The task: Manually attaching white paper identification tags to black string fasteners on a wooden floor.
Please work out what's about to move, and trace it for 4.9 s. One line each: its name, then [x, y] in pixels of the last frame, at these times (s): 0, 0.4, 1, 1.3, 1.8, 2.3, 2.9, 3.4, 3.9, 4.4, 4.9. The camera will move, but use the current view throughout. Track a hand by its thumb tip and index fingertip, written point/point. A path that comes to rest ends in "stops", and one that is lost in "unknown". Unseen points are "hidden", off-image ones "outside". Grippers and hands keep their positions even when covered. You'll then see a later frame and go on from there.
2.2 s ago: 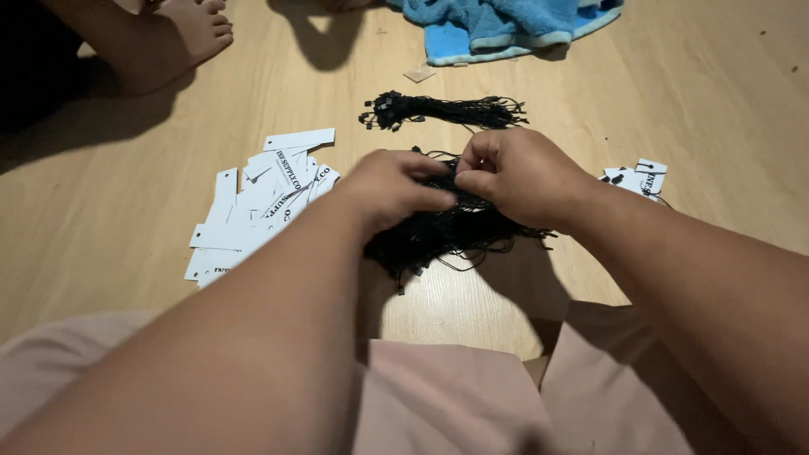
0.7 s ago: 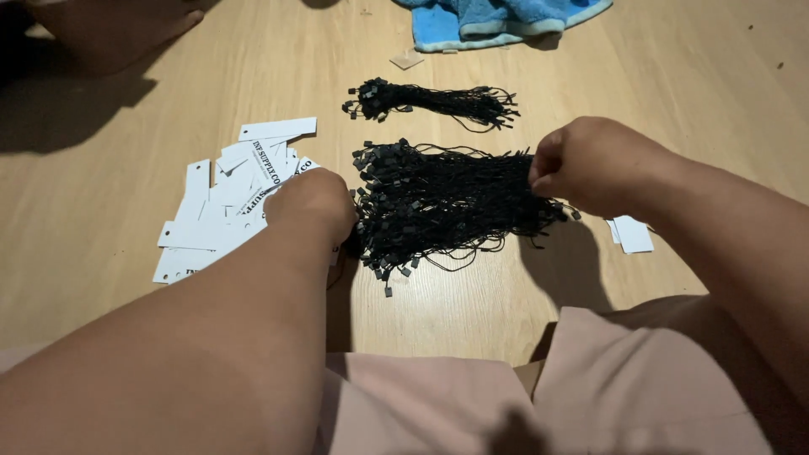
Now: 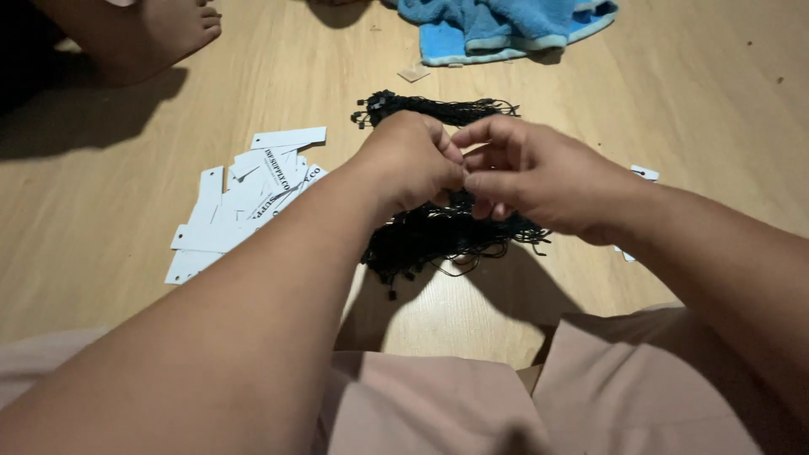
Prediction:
white printed paper tag: hidden hidden hidden hidden hidden hidden hidden [319, 205] [385, 194] [505, 228] [494, 233]
black string fastener: [463, 177] [476, 103] [559, 149] [495, 162] [469, 157] [484, 154] [474, 158] [482, 145] [483, 125] [505, 130] [510, 138]
left hand: [464, 184]/[457, 175] [460, 53]/[459, 34] [390, 250]/[380, 254] [455, 209]/[457, 216] [458, 179]/[457, 177] [328, 248]/[325, 231] [313, 231]/[319, 229] [320, 174]/[319, 172] [368, 153]/[398, 131] [508, 172]/[502, 190] [510, 184]/[493, 199]
right hand: [474, 185]/[453, 151] [473, 167]/[469, 166] [550, 118]/[549, 132] [513, 181]/[497, 164] [482, 169]/[484, 173] [491, 155]/[501, 169] [490, 175]/[473, 169] [505, 158]/[481, 141] [512, 131]/[480, 112] [528, 84]/[505, 56] [536, 81]/[517, 50]

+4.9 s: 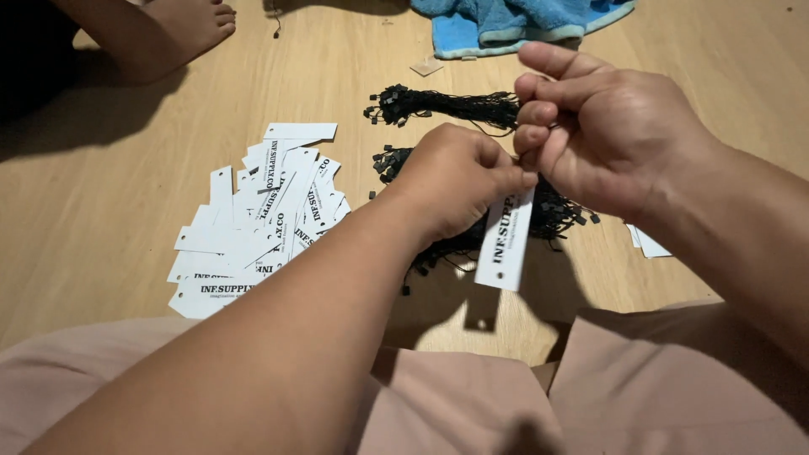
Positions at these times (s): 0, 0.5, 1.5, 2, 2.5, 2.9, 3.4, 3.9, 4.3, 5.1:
white printed paper tag: [506, 234] [507, 243] [464, 222] [445, 213] [437, 150] [483, 139] [483, 140] [490, 145] [489, 152] [478, 154]
black string fastener: [521, 136] [511, 138] [498, 150] [492, 156] [493, 142] [498, 129] [504, 132] [510, 135] [514, 138] [504, 142]
left hand: [522, 184]/[504, 199] [518, 195]/[500, 214] [468, 161]/[455, 200] [452, 168]/[465, 158] [426, 134]/[423, 128] [462, 158]/[451, 124] [494, 148]/[483, 132] [497, 155]/[473, 146] [494, 156]/[477, 148] [489, 153]/[483, 147]
right hand: [548, 78]/[529, 47] [535, 107]/[509, 84] [470, 169]/[461, 157] [501, 145]/[499, 160] [497, 143]/[509, 160] [499, 132]/[502, 141] [493, 164]/[490, 175] [502, 158]/[491, 165] [491, 140]/[500, 155] [498, 156]/[505, 156]

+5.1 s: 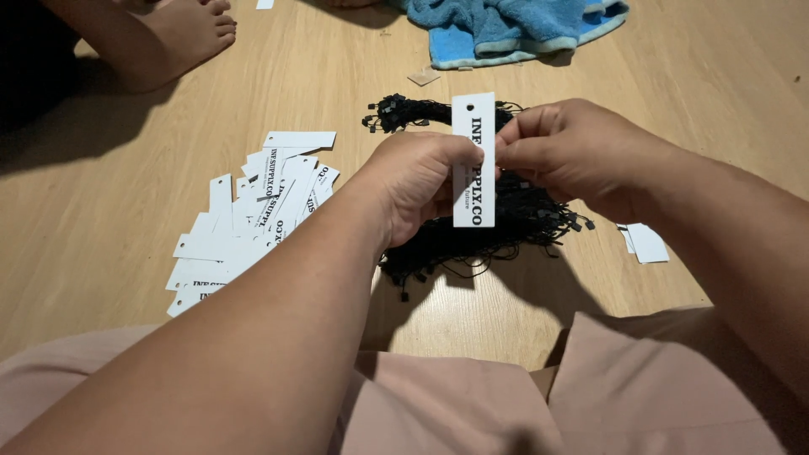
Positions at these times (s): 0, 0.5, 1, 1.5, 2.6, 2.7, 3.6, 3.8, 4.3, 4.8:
white printed paper tag: [473, 161] [461, 170] [481, 182] [480, 186] [484, 201] [481, 210] [476, 207] [496, 212] [488, 207] [465, 217]
black string fastener: [498, 149] [488, 147] [496, 153] [495, 152] [485, 150] [482, 156] [480, 151] [481, 144] [481, 142] [477, 139]
left hand: [483, 160]/[477, 154] [470, 174]/[471, 169] [484, 188]/[487, 166] [481, 190]/[483, 156] [460, 147]/[482, 167] [469, 161]/[486, 175] [463, 141]/[480, 158] [478, 147]/[489, 166] [473, 143]/[485, 161] [470, 132]/[477, 142]
right hand: [493, 163]/[499, 162] [491, 159]/[498, 166] [507, 158]/[517, 173] [505, 153]/[513, 169] [496, 158]/[504, 168] [492, 166]/[504, 156] [486, 163]/[493, 158] [485, 159]/[497, 157] [490, 158]/[492, 153] [486, 152]/[487, 173]

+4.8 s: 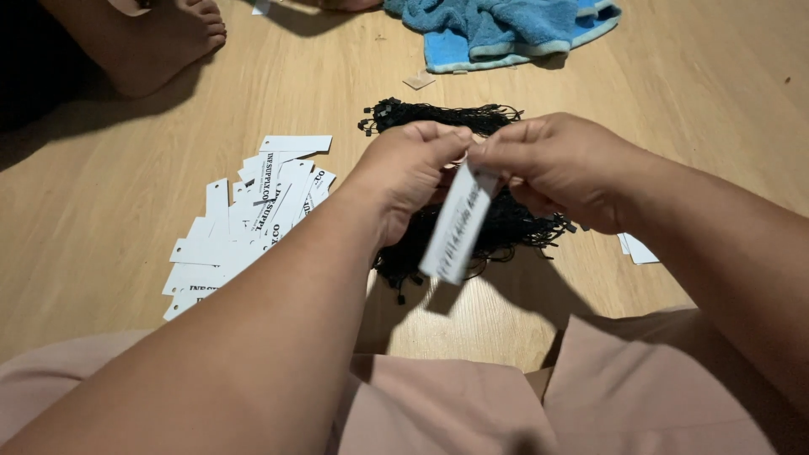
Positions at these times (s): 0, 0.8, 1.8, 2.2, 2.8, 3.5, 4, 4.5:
white printed paper tag: [460, 221] [441, 182] [445, 205] [469, 204] [457, 182] [444, 179] [451, 199] [450, 183]
black string fastener: [471, 144] hidden [476, 160] [487, 147] [483, 139] [473, 138] [493, 138] [471, 139]
left hand: [465, 138]/[472, 148] [448, 131]/[454, 134] [451, 146]/[450, 158] [485, 147]/[476, 150] [467, 128]/[465, 140] [458, 135]/[444, 137] [492, 132]/[477, 155] [479, 139]/[459, 152]
right hand: [480, 157]/[482, 178] [566, 235]/[569, 229] [475, 164]/[485, 167] [481, 164]/[489, 167] [495, 150]/[508, 156] [484, 147]/[489, 156] [486, 152]/[494, 161] [486, 151]/[499, 154]

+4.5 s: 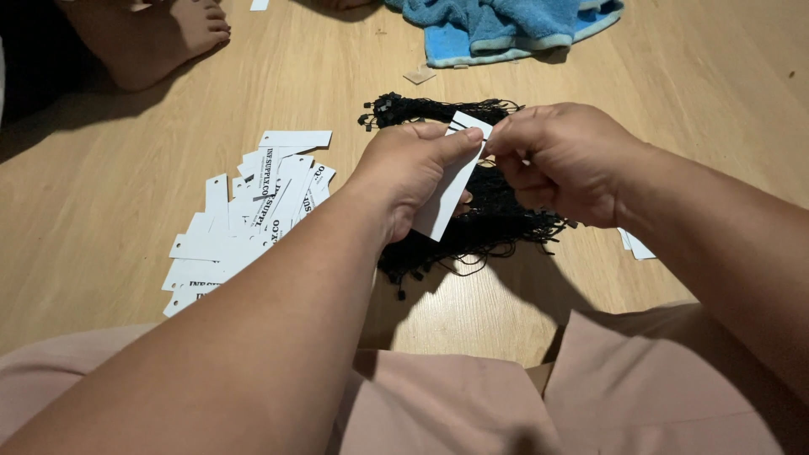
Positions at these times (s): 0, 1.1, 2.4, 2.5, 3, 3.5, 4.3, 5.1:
white printed paper tag: [451, 177] [447, 190] [467, 188] [492, 190] [623, 199] [660, 238] [642, 252] [642, 252]
black string fastener: [473, 133] [476, 151] [476, 139] [481, 153] [608, 157] [638, 199] hidden hidden
left hand: [481, 133]/[461, 146] [473, 151]/[458, 149] [468, 146]/[459, 145] [439, 159]/[444, 161] [354, 193]/[354, 196] [346, 256]/[329, 231] [354, 206]/[365, 215] [380, 70]/[388, 67]
right hand: [489, 145]/[502, 147] [481, 164]/[490, 169] [485, 151]/[495, 162] [504, 166]/[516, 178] [624, 163]/[628, 174] [649, 206]/[662, 217] [522, 206]/[519, 203] [489, 203]/[486, 210]

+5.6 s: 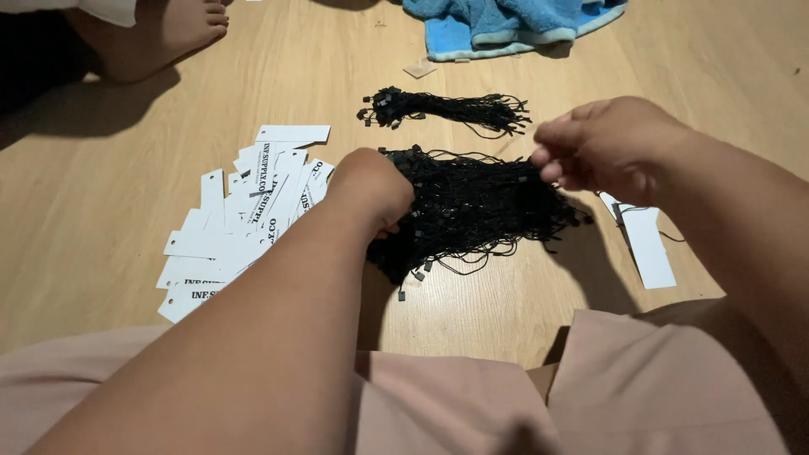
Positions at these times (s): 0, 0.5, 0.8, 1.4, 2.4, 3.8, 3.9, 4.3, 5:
white printed paper tag: hidden hidden hidden [321, 141] [488, 151] hidden hidden [476, 197] [438, 185]
black string fastener: [541, 149] [547, 128] [502, 149] [496, 159] [489, 149] [475, 139] [479, 135] [486, 131] [466, 150]
left hand: [386, 200]/[394, 219] [344, 197]/[329, 194] [324, 245]/[297, 212] [285, 152]/[289, 153] [468, 149]/[469, 135] [475, 147]/[450, 115] [474, 140]/[442, 106] [495, 165]/[496, 167] [453, 143]/[443, 149]
right hand: [548, 128]/[537, 149] [581, 83]/[595, 94] [508, 142]/[514, 142] [506, 163]/[501, 157] [494, 159]/[496, 159] [484, 148]/[474, 134] [491, 149]/[482, 137] [491, 131]/[487, 139] [478, 167]/[472, 163]

